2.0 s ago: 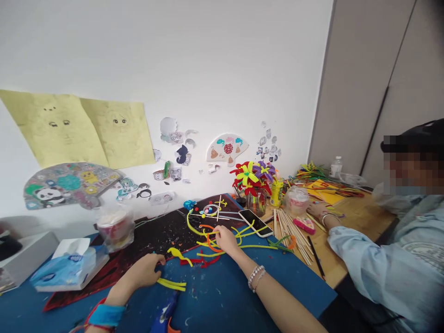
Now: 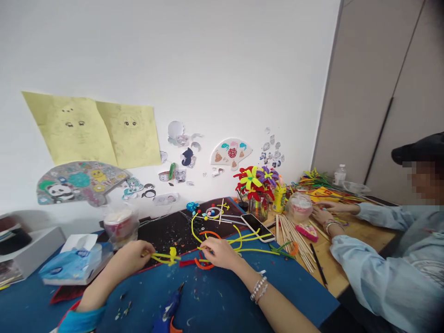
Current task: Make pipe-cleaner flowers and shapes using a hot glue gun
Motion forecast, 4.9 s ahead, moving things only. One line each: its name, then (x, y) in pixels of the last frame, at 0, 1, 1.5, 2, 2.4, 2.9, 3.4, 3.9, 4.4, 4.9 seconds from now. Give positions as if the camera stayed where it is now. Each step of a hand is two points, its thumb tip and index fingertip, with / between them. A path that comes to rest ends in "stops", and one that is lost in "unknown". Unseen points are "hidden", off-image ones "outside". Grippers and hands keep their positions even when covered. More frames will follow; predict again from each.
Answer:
yellow pipe cleaner: (165, 258) (192, 270) (174, 249) (178, 251) (163, 242) (179, 239) (189, 234) (196, 243) (195, 240) (181, 241)
left hand: (149, 256)/(154, 256) (186, 260)/(191, 266) (176, 246)/(177, 249) (180, 247)/(177, 257) (177, 239)/(175, 245) (159, 239)/(153, 246) (177, 241)/(176, 246) (184, 251)/(184, 256) (173, 252)/(173, 257) (159, 249)/(161, 251)
right hand: (207, 249)/(201, 251) (196, 252)/(187, 253) (204, 238)/(195, 245) (206, 236)/(198, 243) (207, 235)/(199, 240) (206, 236)/(198, 244) (199, 246)/(198, 235) (216, 230)/(211, 228) (223, 225)/(224, 216) (227, 222)/(227, 220)

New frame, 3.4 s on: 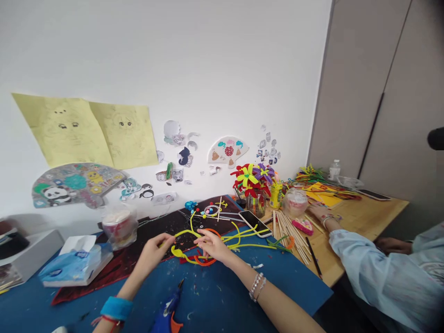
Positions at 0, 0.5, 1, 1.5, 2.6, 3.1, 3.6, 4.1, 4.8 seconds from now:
yellow pipe cleaner: (187, 232) (194, 240) (194, 237) (181, 239) (196, 237) (278, 205) (297, 213) (291, 204) (198, 248)
left hand: (176, 239)/(175, 244) (183, 248)/(183, 254) (172, 250)/(172, 255) (158, 248)/(160, 250) (177, 246)/(180, 251) (172, 243)/(174, 245) (178, 244)/(179, 246) (179, 242)/(180, 243) (194, 253)/(196, 262)
right hand: (198, 243)/(197, 232) (215, 227)/(209, 225) (221, 222)/(222, 214) (225, 219)/(224, 217) (216, 224)/(209, 227) (263, 205)/(254, 211) (280, 203)/(273, 210) (290, 201)/(282, 215) (215, 233)/(217, 243)

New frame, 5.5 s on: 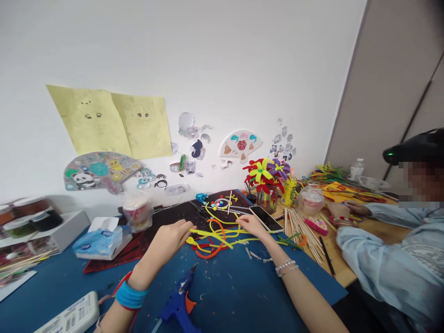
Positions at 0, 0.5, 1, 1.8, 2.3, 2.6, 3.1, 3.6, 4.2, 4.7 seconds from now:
yellow pipe cleaner: (207, 234) (201, 238) (201, 234) (206, 243) (211, 246) (192, 258) (207, 244) (196, 241) (183, 238) (180, 240)
yellow pipe cleaner: (234, 232) (225, 226) (224, 222) (211, 235) (203, 250) (207, 232) (220, 232) (220, 233) (218, 228) (217, 229)
left hand: (193, 230)/(191, 233) (195, 237)/(200, 228) (194, 234)/(197, 236) (202, 236)/(194, 247) (207, 243)/(208, 231) (207, 237)/(206, 244) (205, 242)/(208, 250) unknown
right hand: (238, 220)/(240, 226) (235, 218)/(230, 217) (237, 222)/(228, 222) (227, 229)/(217, 230) (224, 224)/(221, 217) (218, 232)/(214, 227) (237, 222)/(229, 222) stops

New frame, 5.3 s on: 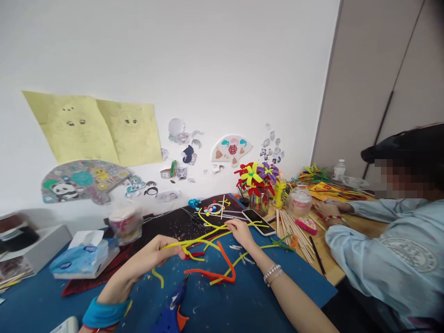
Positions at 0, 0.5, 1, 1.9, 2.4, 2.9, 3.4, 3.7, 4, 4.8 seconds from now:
yellow pipe cleaner: (170, 246) (177, 244) (204, 256) (174, 282) (185, 249) (118, 280) (180, 243) (178, 243) (179, 242) (181, 233)
yellow pipe cleaner: (212, 234) (270, 216) (269, 219) (232, 241) (306, 219) (302, 216) (297, 217) (293, 209) hidden hidden
orange pipe cleaner: (231, 268) (270, 259) (274, 256) (222, 287) (184, 248) (171, 248) (170, 249) (172, 250) (172, 250) (164, 235)
pink pipe cleaner: hidden hidden hidden hidden hidden hidden (305, 171) (305, 171) (271, 197) (219, 223)
left hand: (183, 248)/(183, 260) (189, 244)/(181, 256) (205, 256)/(201, 266) (226, 290)/(221, 293) (184, 255)/(189, 259) (169, 257)/(175, 258) (170, 255)/(173, 259) (172, 256)/(172, 260) (173, 256)/(173, 260) (170, 233)/(171, 235)
right hand: (230, 224)/(225, 224) (274, 202)/(272, 200) (260, 207)/(260, 204) (241, 216)/(238, 208) (287, 205)/(283, 204) (281, 204)/(277, 202) (275, 204)/(271, 203) (279, 205)/(277, 200) (270, 204)/(272, 198) (217, 237)/(213, 247)

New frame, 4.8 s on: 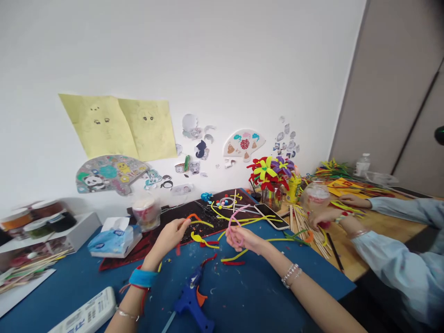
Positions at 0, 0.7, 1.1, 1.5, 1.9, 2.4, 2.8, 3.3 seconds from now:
yellow pipe cleaner: (198, 222) (191, 228) (187, 217) (198, 215) (209, 222) (191, 206) (177, 204) (182, 197)
orange pipe cleaner: (186, 222) (205, 227) (198, 244) (185, 260) stops
pink pipe cleaner: (234, 215) (224, 222) (227, 217) (218, 222) (213, 236) (213, 227) (207, 220) (208, 230)
left hand: (188, 221)/(189, 224) (182, 232)/(182, 233) (187, 220)/(183, 216) (193, 219)/(196, 227) (209, 225)/(211, 234) (193, 213)/(195, 217) (182, 209)/(184, 211) (186, 209)/(188, 213)
right hand: (232, 227)/(228, 237) (229, 235)/(226, 240) (229, 231)/(227, 237) (224, 243)/(220, 245) (220, 251)/(216, 255) (232, 224)/(223, 230) (238, 218)/(232, 218) (237, 223)/(233, 241)

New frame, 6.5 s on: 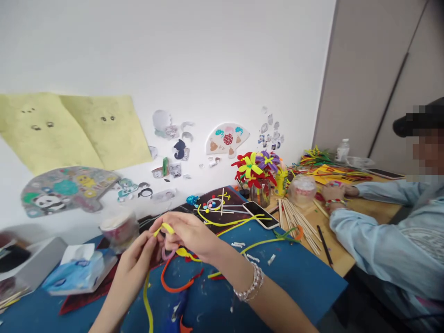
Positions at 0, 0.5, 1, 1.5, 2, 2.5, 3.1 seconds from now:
yellow pipe cleaner: (148, 282) outside outside outside outside outside outside
pink pipe cleaner: (165, 250) (156, 314) (180, 330) outside (144, 310) (160, 281) (151, 284)
left hand: (161, 237)/(163, 237) (135, 254)/(138, 244) (144, 241)/(146, 236) (147, 246)/(155, 247) (142, 267)/(152, 276) (145, 248)/(148, 242) (141, 248)/(139, 246)
right hand: (164, 218)/(152, 231) (139, 251)/(122, 268) outside outside outside (156, 238)/(159, 233) (146, 242)/(150, 233)

